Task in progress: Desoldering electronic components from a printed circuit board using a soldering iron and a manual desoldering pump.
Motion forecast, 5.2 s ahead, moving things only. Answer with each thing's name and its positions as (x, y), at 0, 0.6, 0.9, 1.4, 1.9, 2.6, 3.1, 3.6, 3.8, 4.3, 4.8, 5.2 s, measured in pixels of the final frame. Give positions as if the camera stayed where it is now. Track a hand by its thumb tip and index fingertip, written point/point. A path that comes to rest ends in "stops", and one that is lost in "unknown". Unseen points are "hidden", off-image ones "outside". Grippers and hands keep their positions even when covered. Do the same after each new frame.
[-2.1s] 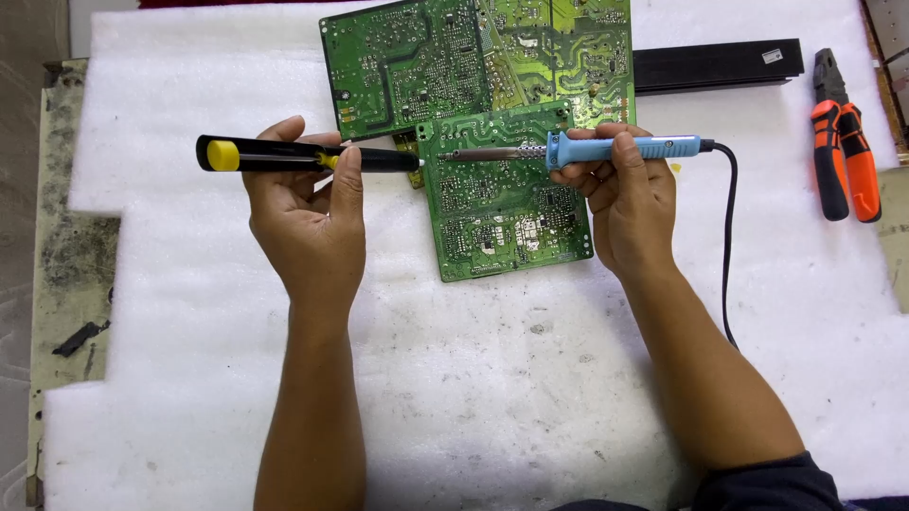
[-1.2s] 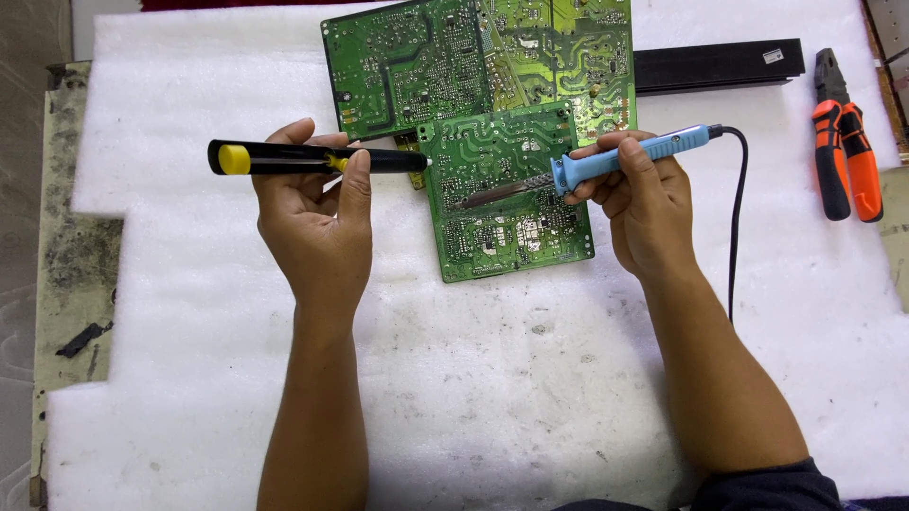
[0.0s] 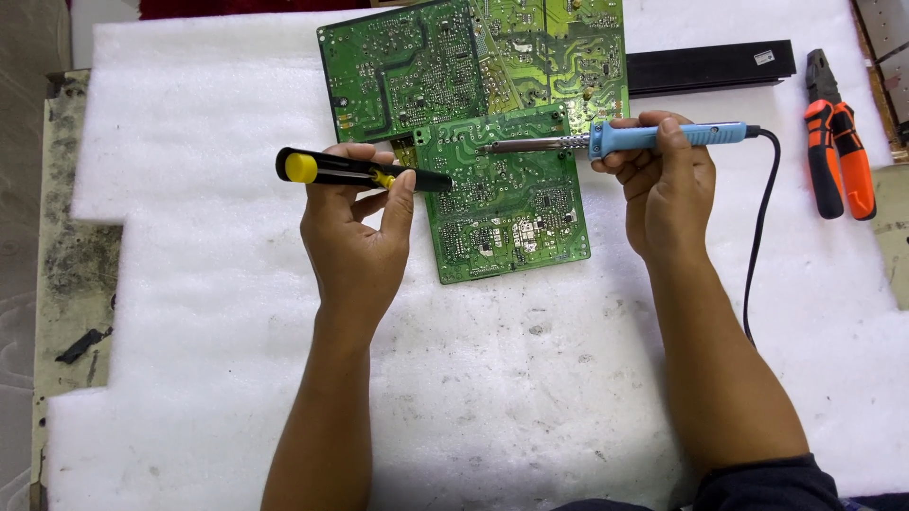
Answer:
blue soldering iron: (615, 139) (605, 146) (580, 146) (569, 144) (562, 154) (597, 169) (606, 145) (639, 132) (638, 128) (573, 133) (558, 139) (563, 139)
black and yellow desoldering pump: (364, 173) (364, 173) (366, 174) (366, 177) (309, 168) (333, 171) (344, 170) stops
left hand: (410, 174)/(370, 151) (410, 174)/(373, 156) (412, 175)/(374, 157) (412, 180)/(377, 159) (354, 158)/(312, 149) (378, 166)/(337, 152) (390, 169)/(350, 151) (390, 169)/(352, 152) (391, 169)/(351, 151) (394, 168)/(354, 151) (383, 169)/(348, 155) (384, 171)/(350, 154)
right hand: (671, 123)/(647, 119) (662, 125)/(634, 122) (635, 130)/(608, 127) (624, 132)/(599, 126) (617, 138)/(592, 133) (653, 140)/(627, 140) (658, 132)/(640, 123) (691, 123)/(674, 115) (690, 121)/(671, 113) (624, 125)/(604, 118) (610, 134)/(587, 125) (617, 131)/(596, 122)

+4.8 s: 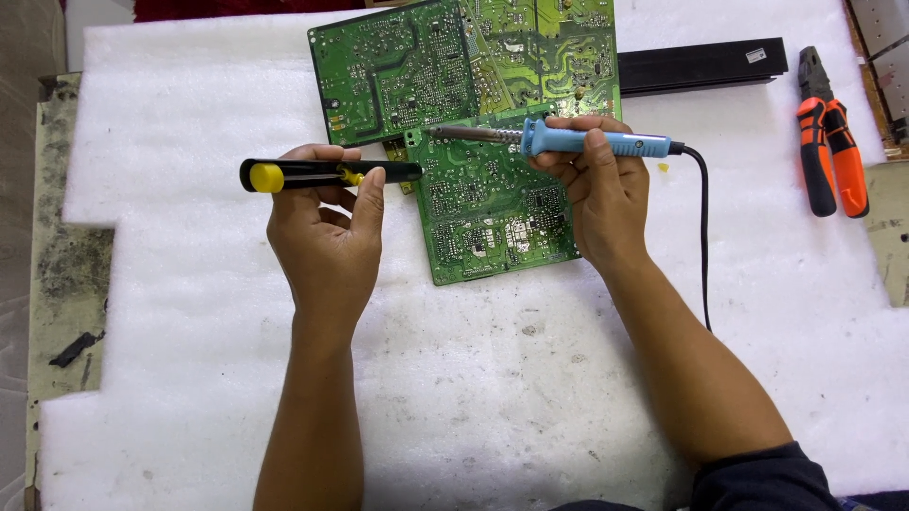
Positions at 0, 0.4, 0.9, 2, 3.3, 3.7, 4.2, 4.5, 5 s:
blue soldering iron: (548, 139) (554, 139) (663, 122) (632, 130) (601, 151) (597, 153) (595, 160) (623, 154) (641, 149)
black and yellow desoldering pump: (331, 173) (333, 174) (333, 173) (335, 174) (336, 175) (337, 174) (338, 175) (338, 175) (376, 184)
left hand: (371, 171)/(336, 157) (373, 173)/(338, 156) (382, 175)/(350, 159) (381, 175)/(351, 160) (382, 178)/(351, 159) (384, 177)/(354, 160) (385, 178)/(354, 159) (385, 180)/(354, 161) (419, 189)/(392, 170)
right hand: (600, 133)/(577, 124) (607, 130)/(586, 122) (705, 108)/(693, 109) (677, 109)/(660, 114) (643, 124)/(624, 129) (637, 125)/(617, 132) (634, 128)/(614, 137) (663, 121)/(644, 128) (682, 117)/(662, 123)

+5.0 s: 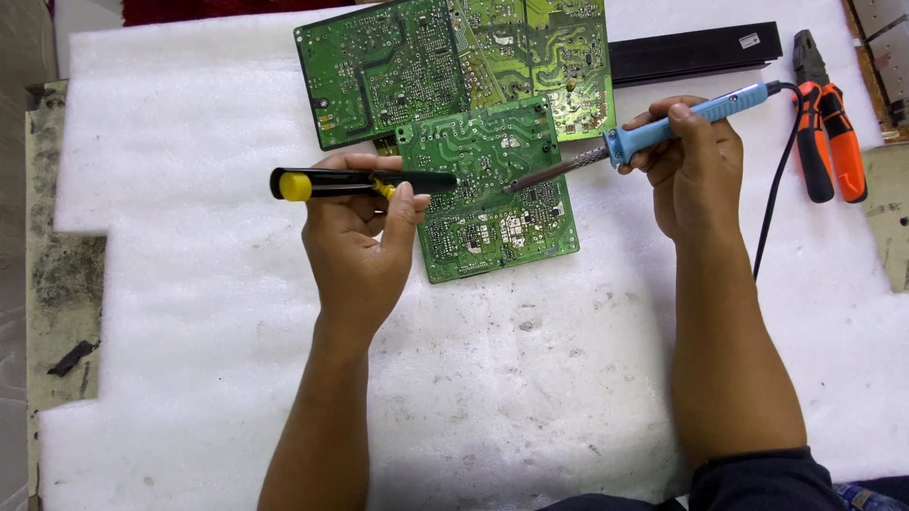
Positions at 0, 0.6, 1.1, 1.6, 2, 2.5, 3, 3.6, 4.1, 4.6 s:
blue soldering iron: (633, 139) (647, 133) (643, 130) (648, 125) (625, 125) (609, 132) (621, 132) (633, 132) (660, 129) (666, 126)
black and yellow desoldering pump: (364, 183) (386, 189) stops
left hand: (408, 187)/(380, 168) (431, 194)/(413, 176) (435, 196)/(411, 177) (431, 195)/(413, 176) (433, 195)/(413, 177) (436, 196)/(412, 177) (435, 195)/(414, 176) (436, 195)/(412, 178) (435, 197)/(416, 178) (438, 196)/(420, 177)
right hand: (674, 106)/(655, 112) (688, 102)/(668, 109) (686, 101)/(665, 110) (694, 98)/(675, 104) (669, 100)/(647, 108) (650, 103)/(631, 115) (666, 102)/(644, 111) (676, 101)/(653, 110) (706, 98)/(682, 105) (714, 94)/(689, 102)

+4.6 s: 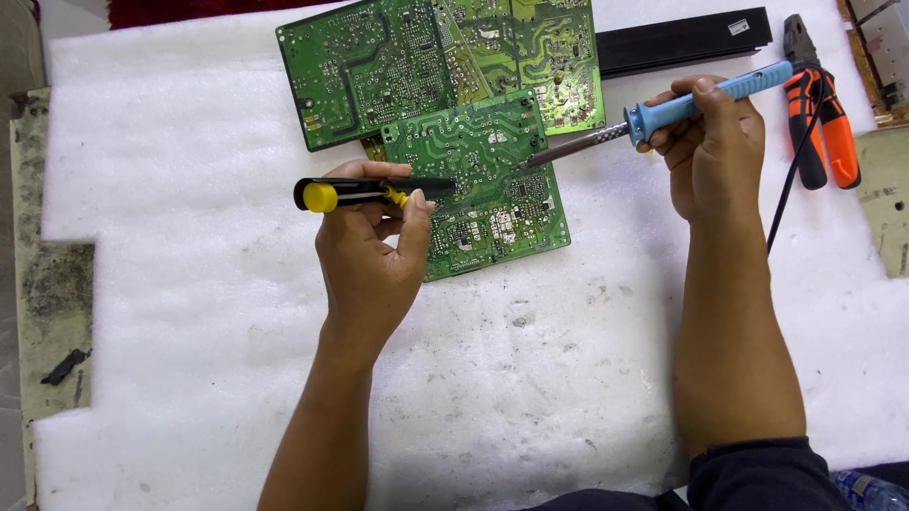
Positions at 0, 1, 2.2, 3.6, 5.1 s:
blue soldering iron: (653, 116) (672, 110) (614, 117) (614, 103) (652, 99)
right hand: (701, 83)/(676, 92) (716, 83)/(700, 87) (657, 87)/(639, 98) (660, 87)/(640, 90) (703, 78)/(682, 82)

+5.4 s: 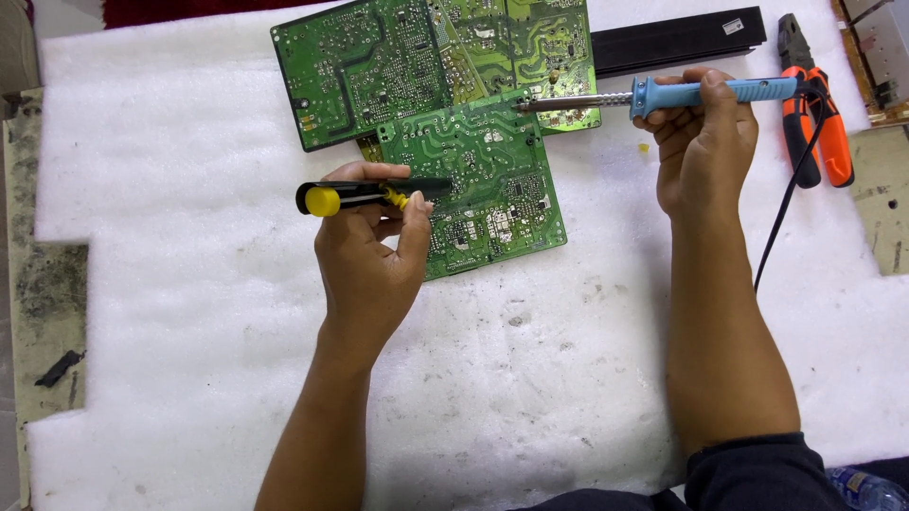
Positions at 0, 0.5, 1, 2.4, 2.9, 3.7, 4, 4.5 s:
blue soldering iron: (659, 97) (659, 96) (650, 102) (668, 99) (659, 99) (648, 109) (630, 104) (610, 110)
right hand: (709, 76)/(688, 80) (710, 74)/(689, 79) (699, 75)/(679, 83) (720, 72)/(698, 80) (712, 72)/(687, 82) (702, 74)/(677, 85) (678, 79)/(655, 87) (659, 84)/(634, 93)

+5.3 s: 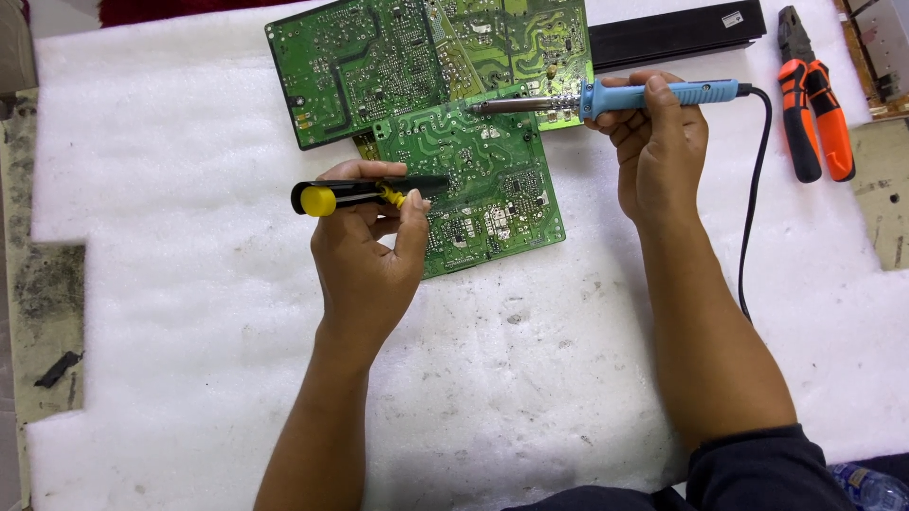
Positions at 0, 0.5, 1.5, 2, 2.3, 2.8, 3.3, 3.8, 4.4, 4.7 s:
blue soldering iron: (606, 98) (570, 114) (575, 111) (539, 124) (530, 132) (552, 122) (550, 123) (543, 127) (536, 127) (565, 119)
black and yellow desoldering pump: (369, 190) (307, 177) (300, 178) (283, 174) (286, 175) (289, 176) (290, 175) (295, 177) (296, 178) (323, 182)
left hand: (419, 195)/(394, 173) (352, 169)/(328, 160) (303, 174)/(305, 155) (293, 170)/(289, 154) (299, 172)/(293, 155) (321, 173)/(297, 159) (335, 177)/(296, 159) (340, 177)/(301, 158) (342, 177)/(303, 158) (368, 178)/(329, 156)
right hand: (654, 79)/(631, 84) (605, 103)/(598, 98) (623, 98)/(605, 90) (581, 114)/(567, 106) (572, 118)/(556, 111) (600, 105)/(581, 100) (600, 106)/(580, 100) (588, 110)/(571, 103) (581, 112)/(563, 107) (617, 96)/(596, 93)

